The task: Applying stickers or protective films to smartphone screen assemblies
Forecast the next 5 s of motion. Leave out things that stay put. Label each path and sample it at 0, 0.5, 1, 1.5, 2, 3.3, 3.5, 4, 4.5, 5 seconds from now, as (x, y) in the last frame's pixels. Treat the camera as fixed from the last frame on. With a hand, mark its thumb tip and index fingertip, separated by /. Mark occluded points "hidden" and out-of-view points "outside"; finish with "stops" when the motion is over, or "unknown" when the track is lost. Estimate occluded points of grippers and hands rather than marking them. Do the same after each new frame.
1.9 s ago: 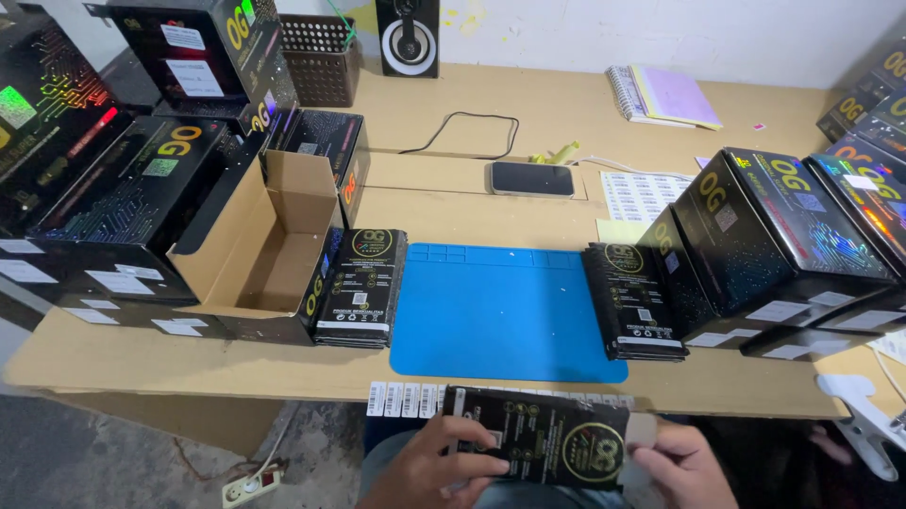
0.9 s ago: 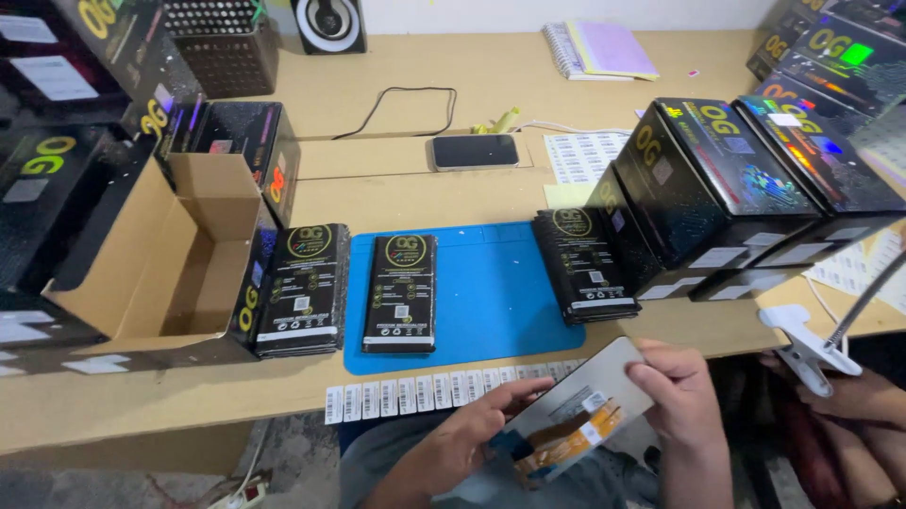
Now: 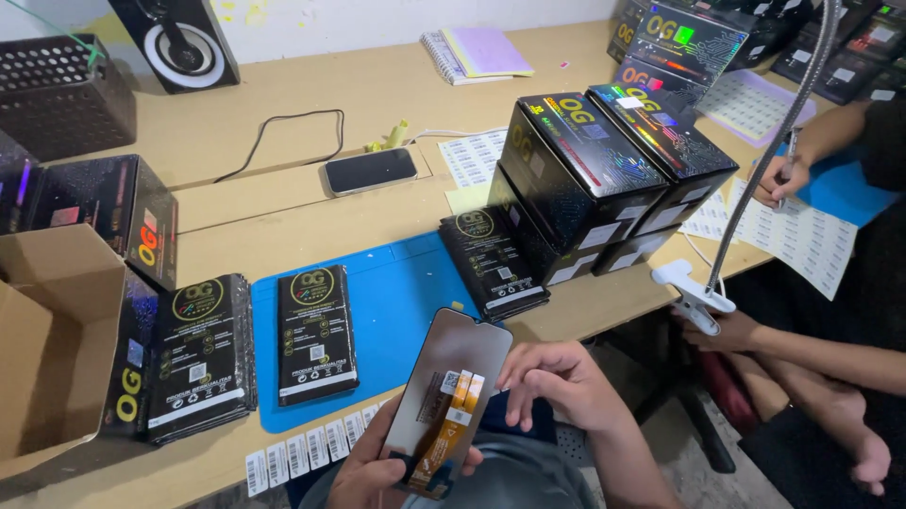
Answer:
phone screen assembly with orange flex cable: (446, 402) (425, 396) (411, 390) (407, 382) (383, 382) (339, 325) (341, 314) (382, 321) (387, 316) (367, 317)
left hand: (406, 453)/(426, 387) (388, 456)/(403, 386) (370, 449)/(391, 379) (366, 449)/(386, 375) (347, 457)/(365, 374) (362, 435)/(322, 324) (372, 422)/(333, 312) (400, 428)/(366, 318) (406, 424)/(367, 309) (390, 426)/(352, 317)
right hand: (523, 374)/(509, 390) (516, 386)/(503, 402) (525, 384)/(516, 406) (525, 384)/(514, 404) (523, 393)/(511, 417) (480, 449)/(446, 409) (452, 479)/(417, 419) (450, 463)/(417, 416) (457, 466)/(424, 421) outside/(419, 487)

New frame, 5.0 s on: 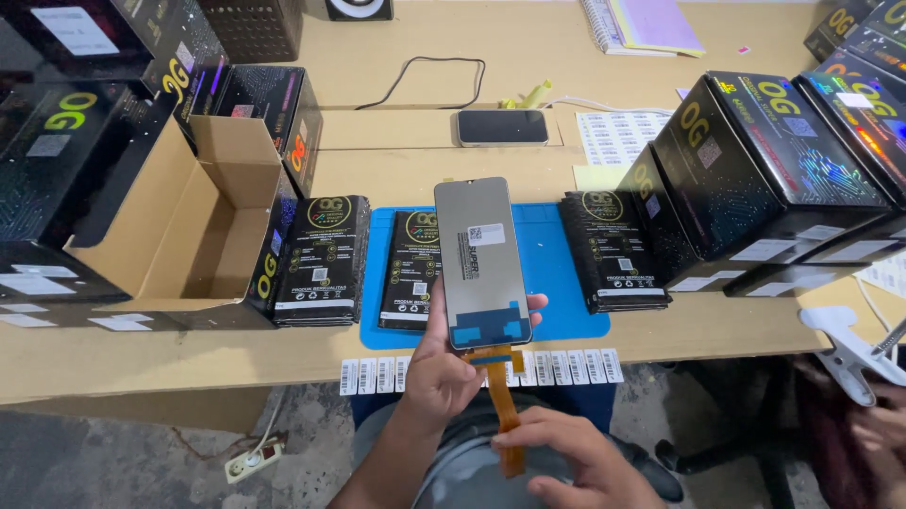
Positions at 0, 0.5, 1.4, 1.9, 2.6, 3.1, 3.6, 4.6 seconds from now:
phone screen assembly with orange flex cable: (483, 263) (484, 266) (513, 288) (513, 292) (511, 283) (513, 285) (526, 289) (592, 323)
left hand: (481, 374)/(466, 260) (474, 351)/(470, 261) (518, 366)/(495, 288) (514, 375)/(493, 293) (516, 352)/(482, 292) (519, 357)/(491, 298) (535, 364)/(511, 301) (579, 404)/(576, 337)
right hand: (524, 475)/(493, 441) (536, 472)/(525, 425) (555, 450)/(547, 396) (573, 430)/(560, 382) (516, 381)/(553, 309) (533, 376)/(565, 314) (525, 380)/(574, 317) (594, 361)/(582, 323)

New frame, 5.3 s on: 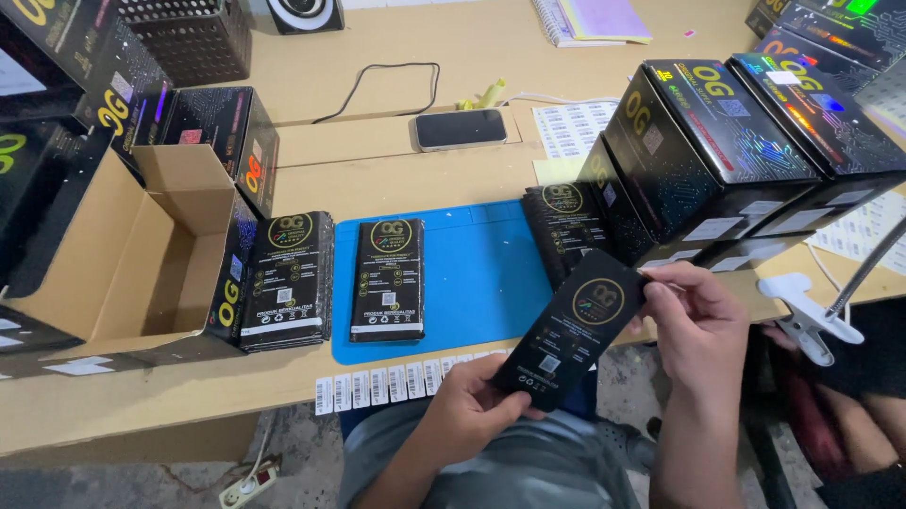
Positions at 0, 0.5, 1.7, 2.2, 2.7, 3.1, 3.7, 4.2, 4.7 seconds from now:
phone screen assembly with orange flex cable: (571, 329) (551, 314) (476, 283) (481, 269) (456, 263) (462, 263) (491, 279) (509, 293) (508, 287)
left hand: (530, 396)/(538, 380) (529, 389)/(535, 360) (479, 353)/(482, 327) (482, 345)/(485, 335) (471, 326)/(465, 345) (474, 350)/(462, 352) (475, 353)/(480, 326) (489, 374)/(496, 344) (493, 375)/(491, 335)
right hand: (653, 286)/(647, 273) (551, 337)/(554, 326) (648, 384)/(642, 388) (582, 498)/(575, 484) outside/(365, 501) outside/(411, 508) (533, 311)/(520, 292) (574, 278)/(545, 252) (541, 322)/(523, 297)

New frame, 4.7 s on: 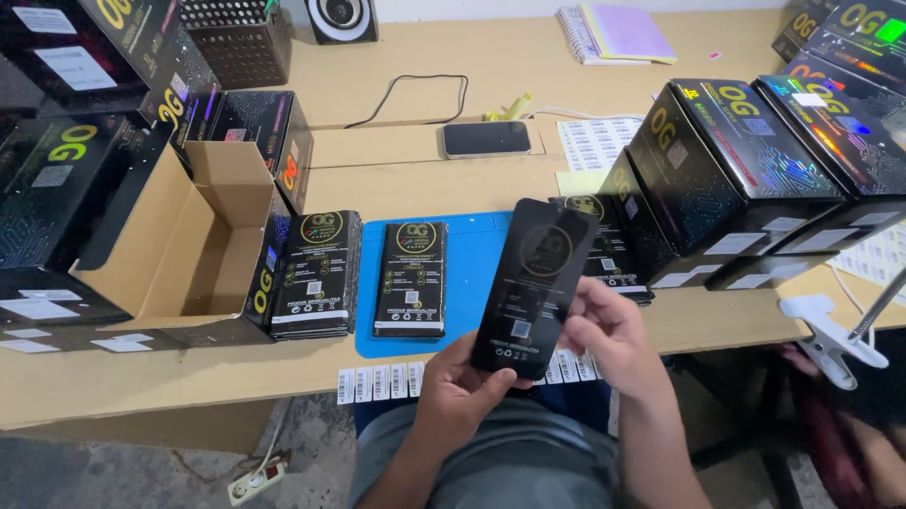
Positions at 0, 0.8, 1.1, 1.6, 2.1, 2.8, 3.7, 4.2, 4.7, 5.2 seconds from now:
phone screen assembly with orange flex cable: (534, 288) (547, 286) (549, 311) (565, 320) (572, 314) (540, 299) (564, 302) (562, 300) (540, 303) (453, 299)
left hand: (515, 372)/(515, 334) (514, 360)/(531, 327) (519, 366)/(537, 322) (522, 375)/(540, 338) (519, 386)/(546, 348) (510, 377)/(509, 331) (531, 386)/(530, 340) (527, 382)/(527, 337) (533, 392)/(510, 311) (474, 370)/(480, 314)
right hand: (565, 323)/(548, 299) (531, 357)/(527, 345) outside/(574, 497) (658, 261)/(661, 255) (538, 435)/(503, 382) (560, 392)/(538, 344) (565, 366)/(547, 352) (602, 329)/(551, 350) (523, 378)/(511, 348) (632, 406)/(599, 379)

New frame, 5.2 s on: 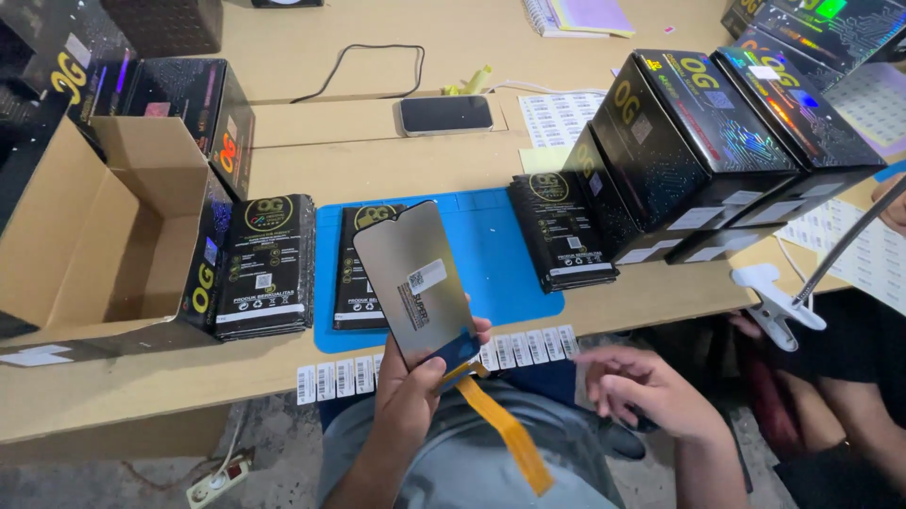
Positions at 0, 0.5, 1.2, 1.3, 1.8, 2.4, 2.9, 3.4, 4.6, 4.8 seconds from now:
phone screen assembly with orange flex cable: (418, 288) (441, 298) (454, 304) (460, 305) (508, 328) (508, 331) (504, 333) (503, 337) (586, 332) (613, 326)
white barcode sticker: (569, 342) (569, 342) (608, 326) (598, 326) (528, 305) (526, 304) (507, 305) (508, 305) hidden hidden
left hand: (442, 362)/(447, 303) (460, 373)/(464, 311) (465, 375)/(471, 312) (467, 374)/(475, 311) (500, 391)/(516, 343) (502, 390)/(520, 345) (497, 392)/(515, 343) (492, 403)/(518, 346) (542, 392)/(535, 310) (422, 321)/(387, 269)
right hand: (600, 383)/(568, 359) (691, 381)/(653, 377) (666, 367)/(618, 348) (640, 362)/(608, 353) (517, 311)/(562, 329) (517, 309)/(565, 334) (532, 293)/(597, 287) (573, 305)/(624, 248) (572, 357)/(570, 338) (601, 350)/(600, 326)

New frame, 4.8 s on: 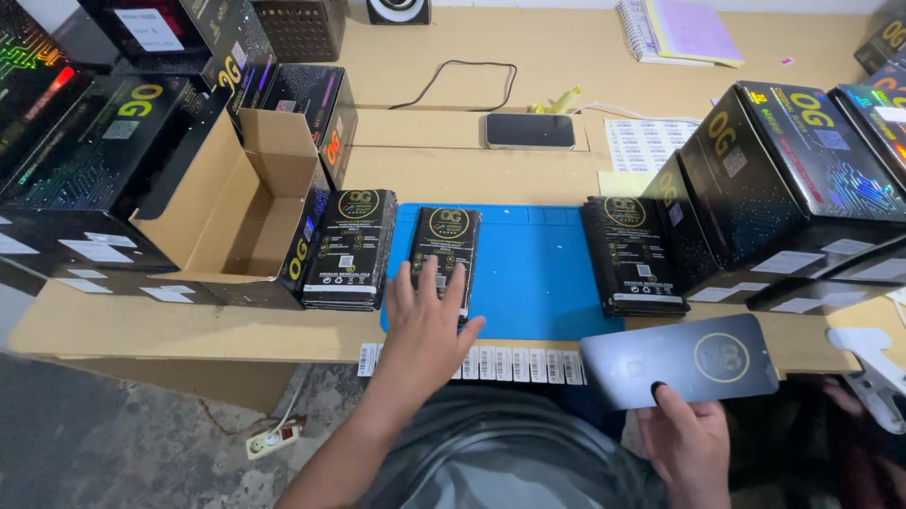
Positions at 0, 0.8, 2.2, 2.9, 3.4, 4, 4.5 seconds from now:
black OG packaging sleeve: (443, 254) (493, 332) (577, 394) (564, 344) (649, 251) (638, 252) (638, 252)
phone screen assembly with orange flex cable: (679, 362) (708, 365) (676, 386) hidden hidden hidden hidden
black OG packaging sleeve: (350, 245) (350, 245) (350, 245) (350, 245) (350, 245) (350, 245) (410, 286)
left hand: (482, 321)/(456, 267) (498, 374)/(495, 281) (576, 437)/(561, 335) (595, 392)/(525, 273) (592, 395)/(582, 297) (365, 315)/(369, 276) (408, 359)/(415, 340)
right hand: (662, 384)/(664, 360) (694, 388)/(711, 350) (651, 414)/(642, 349) (540, 444)/(551, 373) (673, 321)/(664, 296) (650, 322)/(664, 283) (660, 348)/(655, 338)

